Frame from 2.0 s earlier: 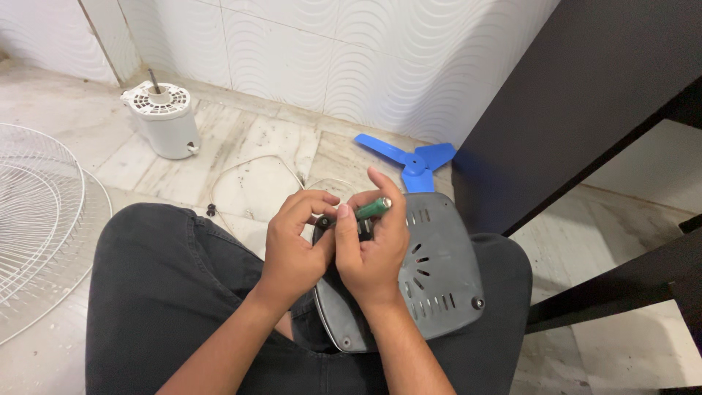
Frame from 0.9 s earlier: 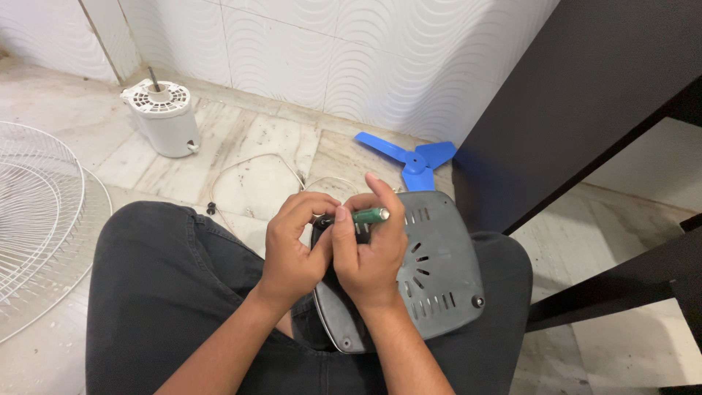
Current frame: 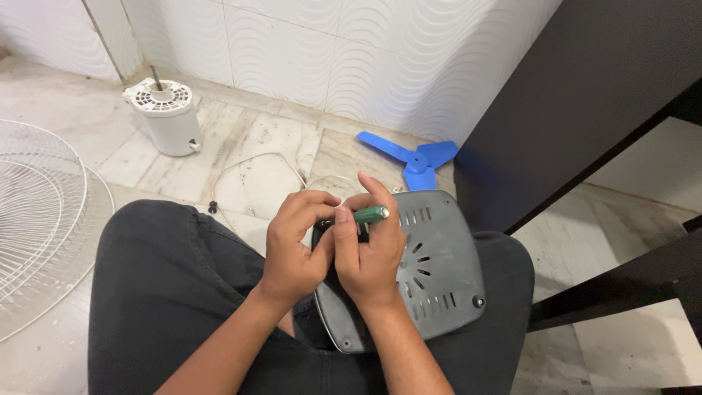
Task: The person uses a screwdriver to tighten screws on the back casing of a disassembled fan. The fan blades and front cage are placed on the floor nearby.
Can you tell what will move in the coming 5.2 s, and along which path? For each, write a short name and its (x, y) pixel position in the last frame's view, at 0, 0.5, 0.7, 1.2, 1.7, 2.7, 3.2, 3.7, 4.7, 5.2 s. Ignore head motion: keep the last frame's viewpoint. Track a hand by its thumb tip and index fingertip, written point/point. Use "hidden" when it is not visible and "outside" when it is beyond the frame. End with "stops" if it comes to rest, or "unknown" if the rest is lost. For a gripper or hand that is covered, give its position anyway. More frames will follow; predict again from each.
green-handled screwdriver: (363, 215) (360, 210) (363, 211) (364, 206) (361, 209) (360, 212) (357, 221) (359, 218) (358, 208) (350, 201)
left hand: (339, 227)/(338, 212) (337, 222)/(329, 218) (338, 222)/(327, 214) (336, 224)/(329, 218) (333, 229)/(336, 214) (324, 230)/(332, 216) (326, 228)/(327, 209) (331, 228)/(327, 223) (332, 224)/(333, 212) (337, 222)/(325, 218)
right hand: (342, 208)/(366, 175) (337, 210)/(358, 175) (343, 207)/(361, 173) (345, 206)/(359, 173) (343, 210)/(357, 179) (343, 212)/(353, 183) (342, 221)/(349, 186) (345, 222)/(350, 188) stops

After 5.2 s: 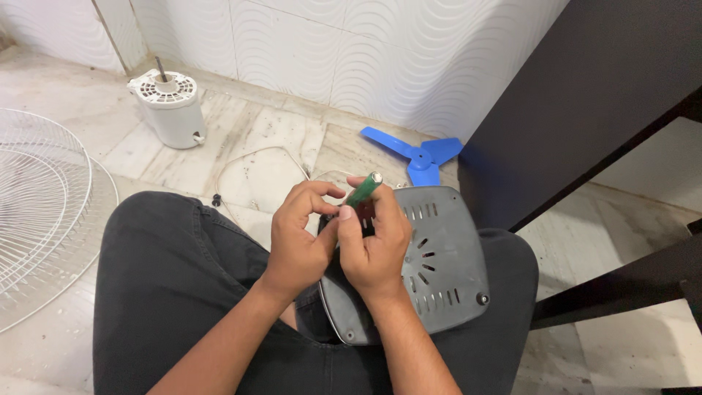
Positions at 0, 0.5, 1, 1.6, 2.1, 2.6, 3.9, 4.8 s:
green-handled screwdriver: (358, 195) (369, 197) (368, 198) (369, 202) (371, 196) (371, 201) (367, 208) (380, 191)
black rubber foot with screw: (325, 220) (325, 220) (326, 218) (327, 218) (328, 218) (329, 217) (325, 222) (334, 204)
left hand: (345, 217)/(332, 212) (327, 229)/(334, 207) (325, 224)/(333, 211) (331, 224)/(338, 211) (346, 213)/(337, 210) (350, 222)/(341, 205) (334, 231)/(345, 207) (333, 211)/(344, 195)
right hand: (349, 208)/(353, 184) (355, 202)/(367, 182) (355, 203)/(363, 179) (360, 212)/(365, 173) (359, 202)/(374, 163) (357, 207)/(370, 171) (351, 207)/(363, 183) (368, 195)/(370, 172)

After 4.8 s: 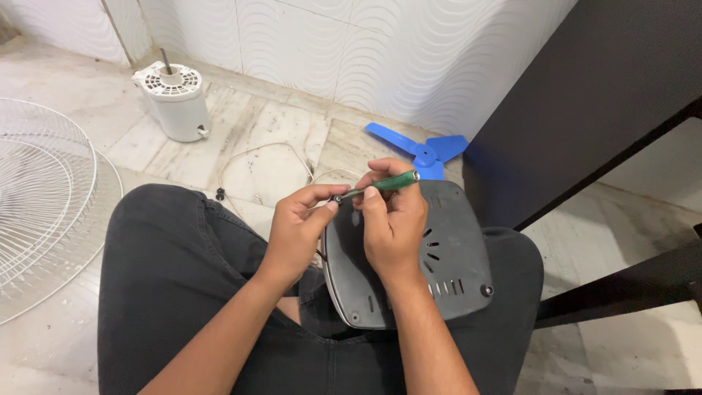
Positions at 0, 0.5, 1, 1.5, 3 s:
green-handled screwdriver: (384, 185) (381, 183) (382, 184) (400, 180) (365, 180)
black rubber foot with screw: (337, 199) (336, 199) (335, 197) (335, 194) (302, 178)
left hand: (336, 206)/(347, 189) (336, 204)/(346, 191) (335, 202)/(344, 192) (334, 200)/(344, 188) (294, 177)/(303, 180)
right hand: (372, 189)/(374, 165) (357, 188)/(395, 139) (361, 191)/(413, 134) (379, 183)/(439, 136) (341, 184)/(356, 176)

